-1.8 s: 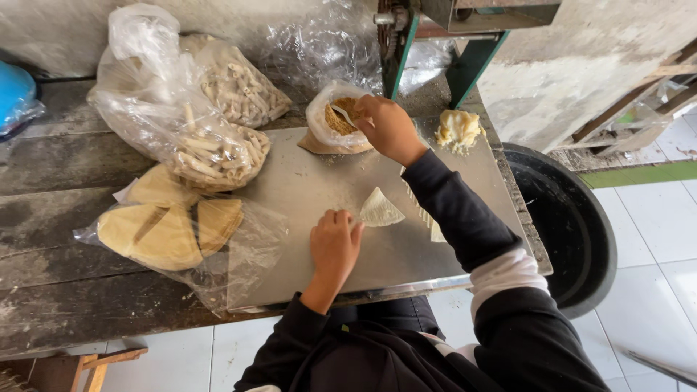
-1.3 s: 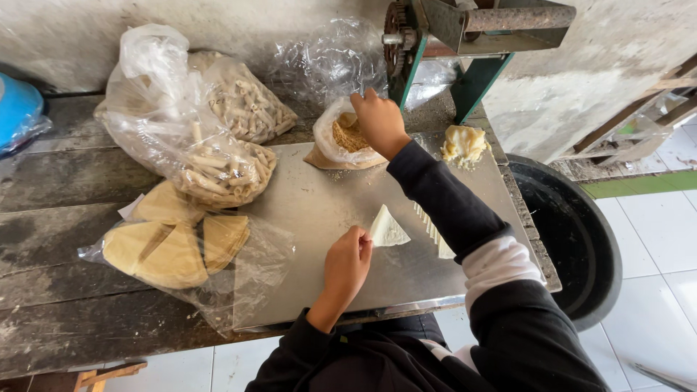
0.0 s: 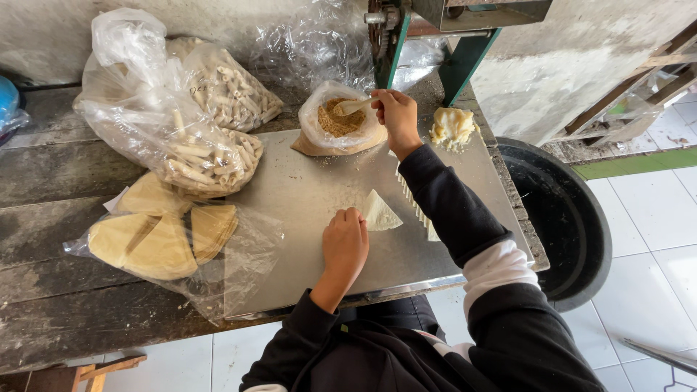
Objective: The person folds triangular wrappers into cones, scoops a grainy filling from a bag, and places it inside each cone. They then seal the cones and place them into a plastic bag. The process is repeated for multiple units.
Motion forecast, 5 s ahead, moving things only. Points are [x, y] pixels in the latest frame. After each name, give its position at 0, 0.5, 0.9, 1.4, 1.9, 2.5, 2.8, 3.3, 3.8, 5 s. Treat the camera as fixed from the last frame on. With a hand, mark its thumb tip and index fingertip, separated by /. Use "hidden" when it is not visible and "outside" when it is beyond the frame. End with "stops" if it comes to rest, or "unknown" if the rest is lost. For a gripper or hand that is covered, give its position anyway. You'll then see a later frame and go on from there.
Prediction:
small plastic spoon: [354, 106] [387, 171] [386, 221] [392, 237] [396, 163] [351, 114] stops
triangular pastry wrapper: [380, 213] [379, 227] [380, 228] [378, 228] [376, 229] [377, 224] [377, 224] [374, 217] [371, 217] [371, 227]
left hand: [366, 220]/[359, 219] [365, 239]/[357, 230] [364, 238]/[355, 226] [363, 237]/[355, 223] [363, 237]/[356, 226] [367, 232]/[362, 226] [368, 231]/[365, 229] [367, 235]/[367, 228] [369, 228]/[366, 230] [365, 226]/[364, 225]
right hand: [382, 92]/[372, 95] [425, 157]/[413, 160] [417, 216]/[407, 216] [419, 242]/[411, 239] [420, 170]/[421, 170] [397, 226]/[402, 214] [394, 236]/[397, 231] [380, 235]/[379, 224] [377, 233]/[374, 227] [376, 229]/[379, 222]

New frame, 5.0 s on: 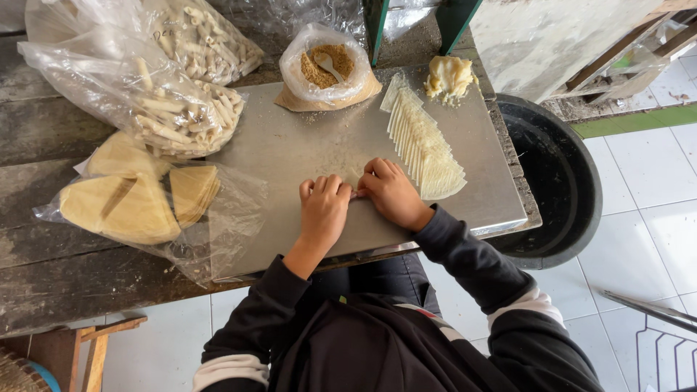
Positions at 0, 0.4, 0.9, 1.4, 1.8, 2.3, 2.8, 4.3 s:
triangular pastry wrapper: [355, 193] [353, 189] [354, 189] [355, 169] outside hidden hidden hidden
open clear bag of rolled pastries: [186, 118] [186, 118] [186, 118] [186, 118] [186, 118] [186, 118] [168, 94] [204, 88]
left hand: [348, 192]/[347, 191] [351, 187]/[346, 188] [346, 187]/[339, 176] [354, 171]/[345, 169] [23, 15]/[28, 16] [88, 48]/[47, 67] [36, 24]/[63, 30] [143, 66]/[155, 75]
right hand: [359, 195]/[362, 188] [360, 187]/[361, 183] [361, 179]/[368, 171] [383, 144]/[389, 141] [439, 185]/[439, 183] [263, 74]/[274, 82] [182, 1]/outside [205, 25]/[207, 12]

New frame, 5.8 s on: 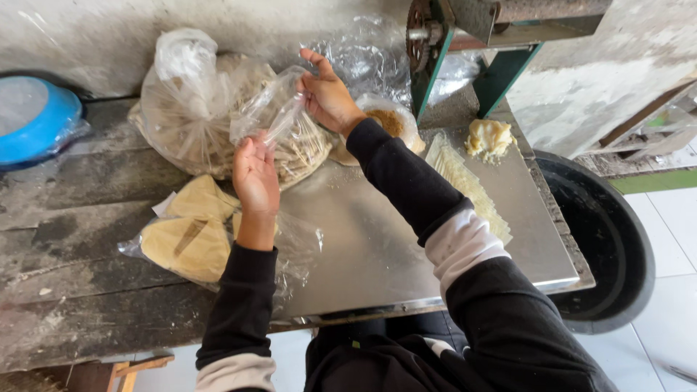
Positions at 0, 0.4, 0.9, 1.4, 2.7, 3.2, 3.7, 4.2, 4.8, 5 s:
small plastic spoon: [385, 131] [385, 131] [385, 131] [385, 131] [373, 118] [384, 114] [391, 121] [419, 149] [421, 218] [424, 220]
triangular pastry wrapper: hidden hidden [489, 233] [503, 196] [412, 218] stops
left hand: [243, 146]/[254, 141] [345, 195]/[327, 183] [374, 154]/[365, 134] [480, 259]/[482, 235] [398, 225]/[394, 221] [398, 215]/[392, 211] [395, 219]/[389, 210] [395, 222]/[389, 212] stops
right hand: [303, 76]/[300, 58] [436, 120]/[426, 108] [485, 260]/[485, 245] [512, 180]/[505, 177] [393, 125]/[393, 120] [392, 101]/[392, 99] [413, 104]/[406, 107] [460, 136]/[450, 139] [454, 214]/[446, 212] [456, 225]/[448, 221]

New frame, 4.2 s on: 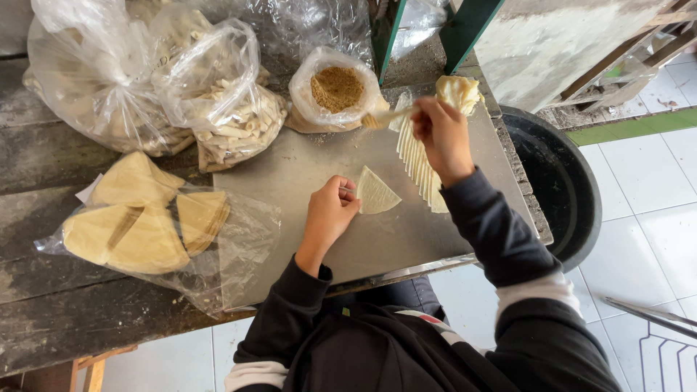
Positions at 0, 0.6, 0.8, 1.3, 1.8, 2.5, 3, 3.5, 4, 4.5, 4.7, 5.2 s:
small plastic spoon: [383, 118] [384, 193] [388, 196] [434, 203] [338, 95] stops
left hand: [359, 200]/[351, 188] [359, 204]/[351, 187] [360, 203]/[351, 186] [360, 202]/[352, 185] [364, 198]/[356, 183] [369, 195]/[359, 182] [368, 197]/[360, 186] [366, 203]/[365, 203] [368, 197]/[363, 194] [368, 197]/[362, 195] [368, 194]/[358, 193] [363, 190]/[356, 192]
right hand: [427, 102]/[416, 105] [421, 188]/[412, 186] [423, 200]/[414, 197] [443, 196]/[433, 194] [366, 133]/[374, 86] [391, 197]/[397, 193] [385, 209]/[375, 201] [375, 215]/[372, 203] [372, 198]/[376, 191] [374, 196]/[379, 192] [371, 194]/[378, 190] [374, 189]/[379, 184]

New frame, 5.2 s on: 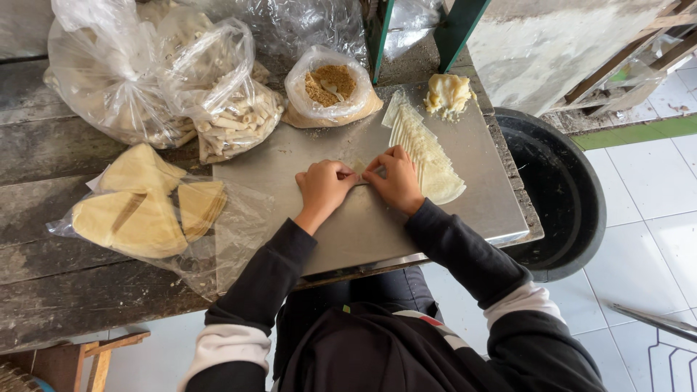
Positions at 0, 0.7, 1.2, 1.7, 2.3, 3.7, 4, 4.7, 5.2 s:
small plastic spoon: [332, 88] [332, 88] [332, 88] [332, 88] [332, 88] [332, 88] [332, 88] [322, 69] [325, 64]
triangular pastry wrapper: [359, 174] [363, 179] [354, 147] hidden hidden hidden hidden hidden hidden
triangular pastry wrapper: hidden hidden hidden hidden [437, 176] [338, 180] [338, 186] stops
triangular pastry wrapper: hidden hidden hidden hidden hidden [368, 116] [363, 155] stops
left hand: [356, 176]/[350, 178] [357, 174]/[349, 168] [349, 151]/[343, 149] [374, 152]/[382, 144] [422, 188]/[427, 177] [324, 187]/[326, 173] [323, 187]/[317, 180] stops
right hand: [367, 175]/[372, 171] [368, 173]/[374, 162] [404, 137]/[409, 133] [438, 201]/[440, 189] [452, 174]/[452, 171] [392, 123]/[388, 119] [372, 178]/[372, 168] [333, 54]/[332, 52] [332, 56]/[332, 55]

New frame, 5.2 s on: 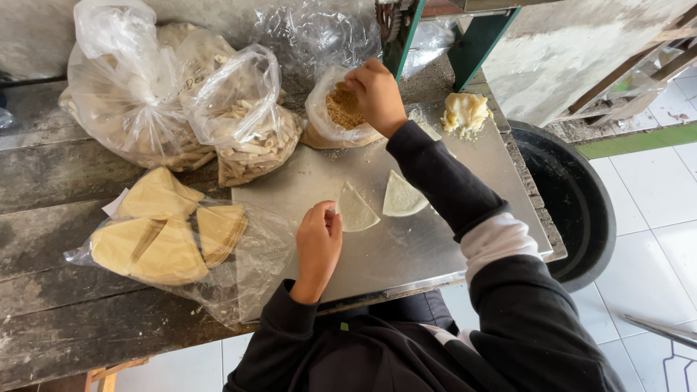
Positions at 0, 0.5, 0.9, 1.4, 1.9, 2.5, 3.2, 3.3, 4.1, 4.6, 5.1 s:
small plastic spoon: [344, 87] [365, 99] [372, 156] [364, 208] [379, 205] [361, 104] stops
left hand: [339, 215]/[333, 204] [337, 216]/[332, 206] [338, 216]/[332, 206] [338, 214]/[331, 204] [342, 212]/[332, 202] [347, 218]/[345, 212] [344, 224]/[348, 224] [342, 224]/[348, 221] [343, 214]/[343, 215] [346, 207]/[342, 206] [345, 207]/[337, 208]
right hand: [351, 80]/[351, 79] [393, 83]/[383, 86] [409, 142]/[398, 145] [390, 211]/[383, 207] [409, 211]/[405, 209] [377, 201]/[382, 192] [358, 225]/[359, 217] [357, 228]/[355, 217] [355, 212]/[356, 210] [353, 207]/[358, 203] [354, 203]/[357, 199]

